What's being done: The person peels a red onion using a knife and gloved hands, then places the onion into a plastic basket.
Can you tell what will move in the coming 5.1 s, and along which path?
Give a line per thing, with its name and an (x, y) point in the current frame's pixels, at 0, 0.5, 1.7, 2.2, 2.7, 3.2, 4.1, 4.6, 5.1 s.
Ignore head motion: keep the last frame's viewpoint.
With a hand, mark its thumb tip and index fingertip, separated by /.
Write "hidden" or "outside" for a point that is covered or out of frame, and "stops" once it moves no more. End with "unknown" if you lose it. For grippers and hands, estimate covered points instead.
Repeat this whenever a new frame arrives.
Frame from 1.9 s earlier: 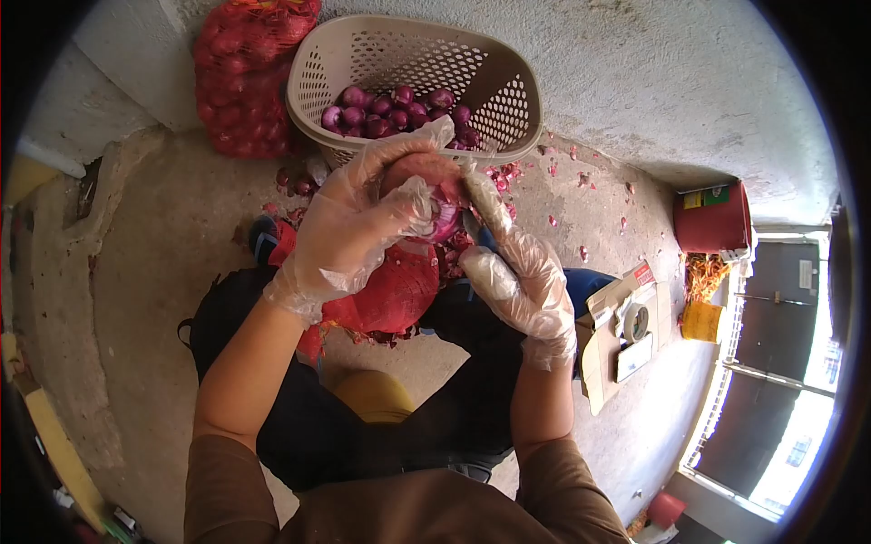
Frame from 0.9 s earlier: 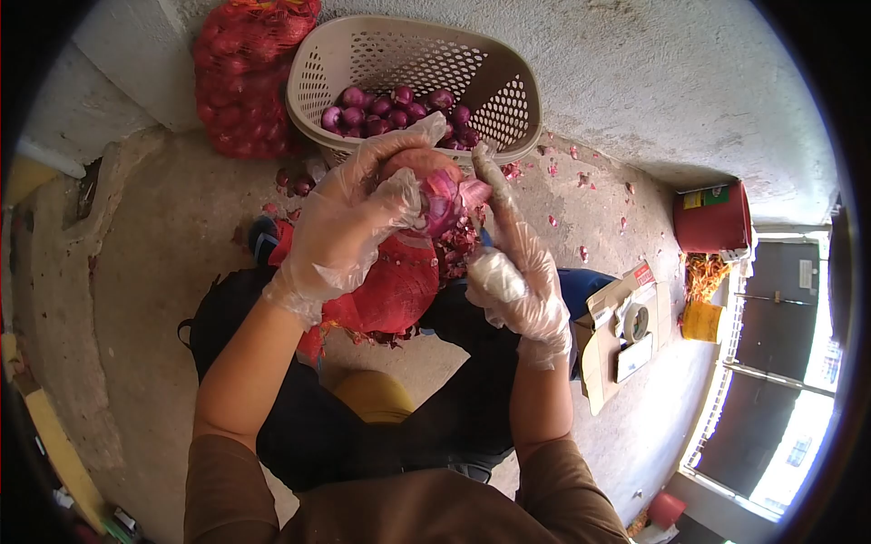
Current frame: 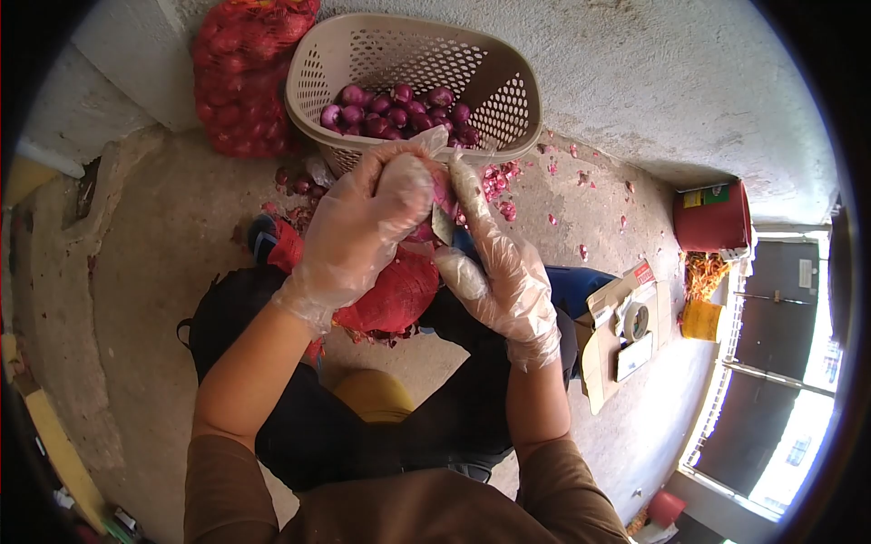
red onion: (433, 193) (414, 194) (408, 185) (420, 195) (413, 191) (415, 206) (408, 189) (409, 188) (414, 202)
small knife with blue handle: (452, 233) (457, 229) (457, 230) (468, 209) (455, 224) (476, 201) (493, 198) (455, 227) (475, 218)
left hand: (411, 199)/(426, 153) (416, 189)/(429, 155) (423, 198)/(418, 158) (416, 197)/(415, 154) (402, 197)/(405, 147) (400, 202)/(413, 152) (377, 165)/(431, 152) (398, 177)/(418, 140) (391, 172)/(427, 157)
right hand: (440, 256)/(469, 161) (445, 253)/(467, 164) (445, 252)/(463, 167) (458, 231)/(464, 164) (439, 250)/(464, 158) (460, 224)/(466, 161) (469, 221)/(492, 151) (441, 249)/(482, 153) (459, 239)/(472, 168)

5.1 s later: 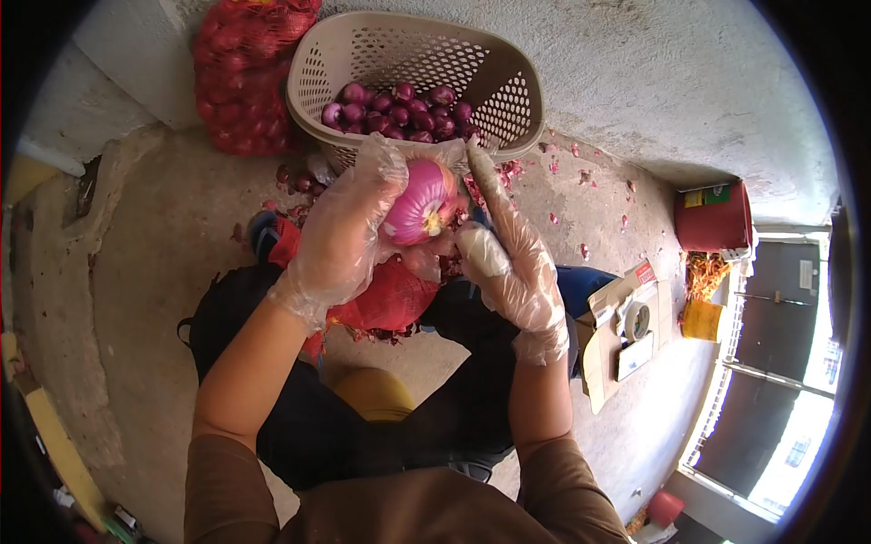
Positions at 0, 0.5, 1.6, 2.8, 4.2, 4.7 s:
red onion: (416, 200) (417, 178) (405, 208) (419, 189) (427, 188) (440, 198)
small knife with blue handle: (478, 216) (461, 233) (458, 263) (490, 222) (479, 217) (506, 197)
left hand: (394, 170)/(429, 155) (421, 183)/(421, 145) (377, 164)/(412, 167) (400, 159)/(409, 148) (434, 206)/(422, 153) (451, 238)/(440, 165)
right hand: (462, 238)/(474, 167) (460, 264)/(463, 182) (452, 292)/(445, 224) (473, 246)/(484, 187) (461, 239)/(479, 158) (493, 216)/(502, 153)

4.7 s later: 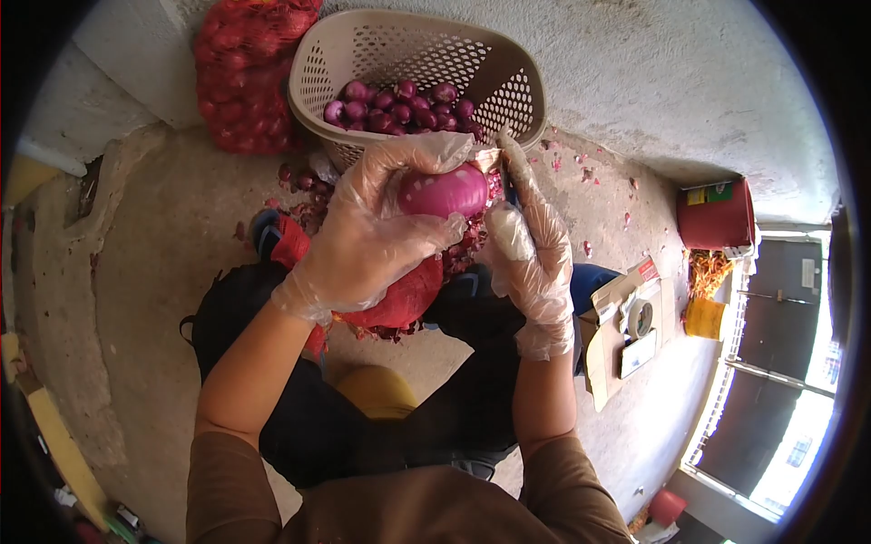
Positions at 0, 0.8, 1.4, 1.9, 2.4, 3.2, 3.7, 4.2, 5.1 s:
red onion: (442, 192) (422, 162) (416, 174) (428, 181) (405, 186) (428, 191) (413, 171) (413, 195) (414, 166)
small knife with blue handle: (509, 192) (491, 207) (452, 231) (447, 239) (448, 245) (452, 247) (454, 246) (457, 245) (450, 223)
left hand: (454, 233)/(442, 159) (407, 171)/(411, 121) (422, 175)/(415, 133) (414, 160)/(433, 149) (369, 138)/(423, 150) (411, 170)/(426, 168) (443, 195)/(432, 147) (396, 164)/(414, 192) (414, 172)/(421, 120)
right hand: (496, 211)/(505, 148) (487, 229)/(510, 151) (443, 252)/(464, 174) (447, 262)/(447, 202) (450, 274)/(443, 203) (449, 278)/(445, 201) (454, 280)/(445, 206) (457, 276)/(445, 203) (433, 247)/(489, 150)

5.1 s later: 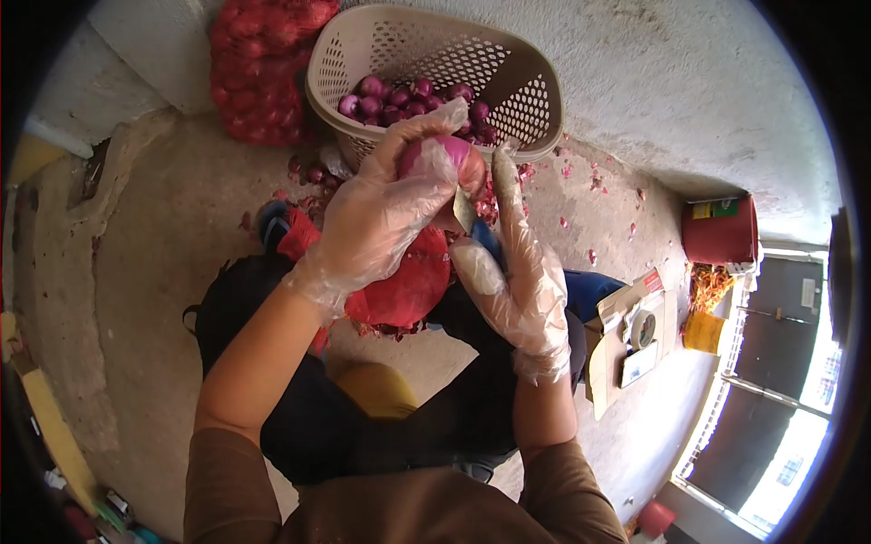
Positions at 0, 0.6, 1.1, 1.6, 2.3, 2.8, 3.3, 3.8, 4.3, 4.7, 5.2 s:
red onion: (442, 166) (453, 163) (457, 173) (456, 165) (461, 173) (453, 175) (456, 178) (450, 178) (465, 184) (465, 193) (449, 185)
small knife with blue handle: (475, 226) (482, 216) (522, 201) (475, 221) (530, 197) (494, 215) (491, 216) (494, 215) (521, 191) (539, 187) (549, 184)
left hand: (443, 172)/(451, 119) (442, 170)/(454, 122) (444, 173)/(455, 122) (448, 177)/(446, 119) (449, 178)/(450, 127) (459, 200)/(469, 154) (457, 187)/(461, 136) (460, 191)/(461, 135) (461, 195)/(470, 134) (469, 215)/(471, 153) (473, 224)/(457, 140)
right hand: (456, 249)/(516, 155) (464, 238)/(501, 154) (501, 217)/(519, 159) (454, 240)/(514, 148) (504, 211)/(530, 153) (474, 231)/(504, 153) (469, 229)/(504, 149) (474, 235)/(496, 160) (505, 208)/(515, 153) (523, 201)/(537, 149) (534, 199)/(551, 148)

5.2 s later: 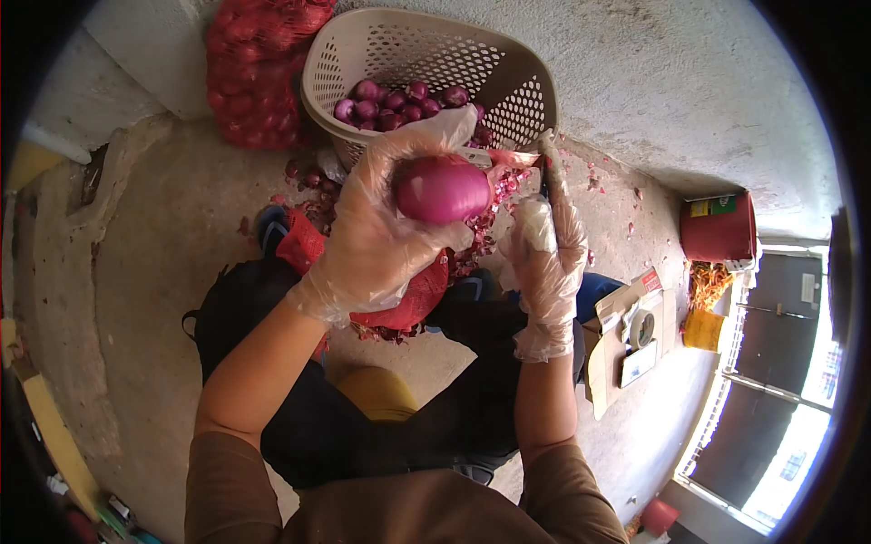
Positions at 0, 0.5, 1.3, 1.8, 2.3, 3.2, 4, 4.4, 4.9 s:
red onion: (442, 189) (440, 171) (455, 186) (436, 163) (438, 192) (450, 214) (450, 207) stops
small knife with blue handle: (543, 186) (559, 210) (509, 213) (522, 229) (508, 245) (502, 232) (490, 230) (524, 203) (493, 228)
left hand: (468, 227)/(449, 145) (429, 189)/(452, 132) (441, 198)/(458, 133) (432, 194)/(446, 129) (393, 140)/(452, 170) (424, 161)/(463, 196) (443, 174)/(457, 195) (413, 156)/(452, 190) (423, 163)/(457, 167)
right hand: (529, 202)/(545, 150) (548, 220)/(566, 153) (503, 234)/(487, 187) (507, 245)/(510, 175) (486, 265)/(504, 173) (488, 247)/(499, 176) (478, 256)/(486, 181) (508, 227)/(511, 169) (478, 252)/(494, 171)

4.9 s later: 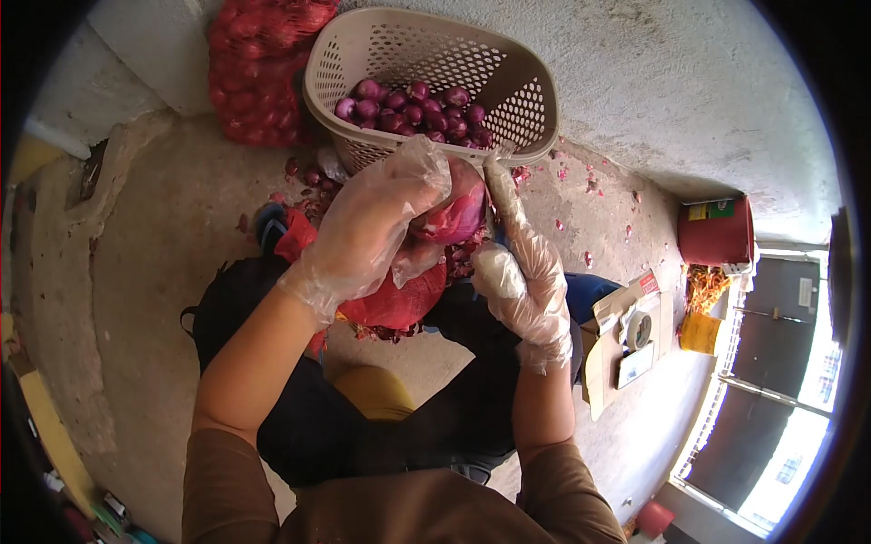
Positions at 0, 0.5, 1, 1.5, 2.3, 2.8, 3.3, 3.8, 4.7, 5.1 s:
red onion: (450, 203) (439, 197) (451, 189) (439, 203) (452, 204) (456, 185) (457, 191) (459, 195) (463, 201) (458, 193)
small knife with blue handle: (494, 227) (520, 204) (485, 238) (480, 233) (511, 213) (534, 216) (495, 229) (545, 201) (532, 215) (495, 234)
left hand: (427, 161)/(460, 166) (391, 145)/(445, 150) (435, 161)/(463, 152) (437, 163)/(451, 168) (432, 180)/(457, 158) (428, 168)/(443, 149) (440, 181)/(451, 180) (409, 155)/(448, 154) (427, 168)/(456, 166) (422, 172)/(454, 156)
right hand: (479, 250)/(496, 170) (502, 226)/(507, 163) (467, 258)/(503, 165) (461, 259)/(478, 177) (500, 235)/(497, 176) (537, 240)/(537, 163) (479, 250)/(503, 165) (528, 219)/(539, 154) (510, 234)/(523, 165) (470, 265)/(507, 168)

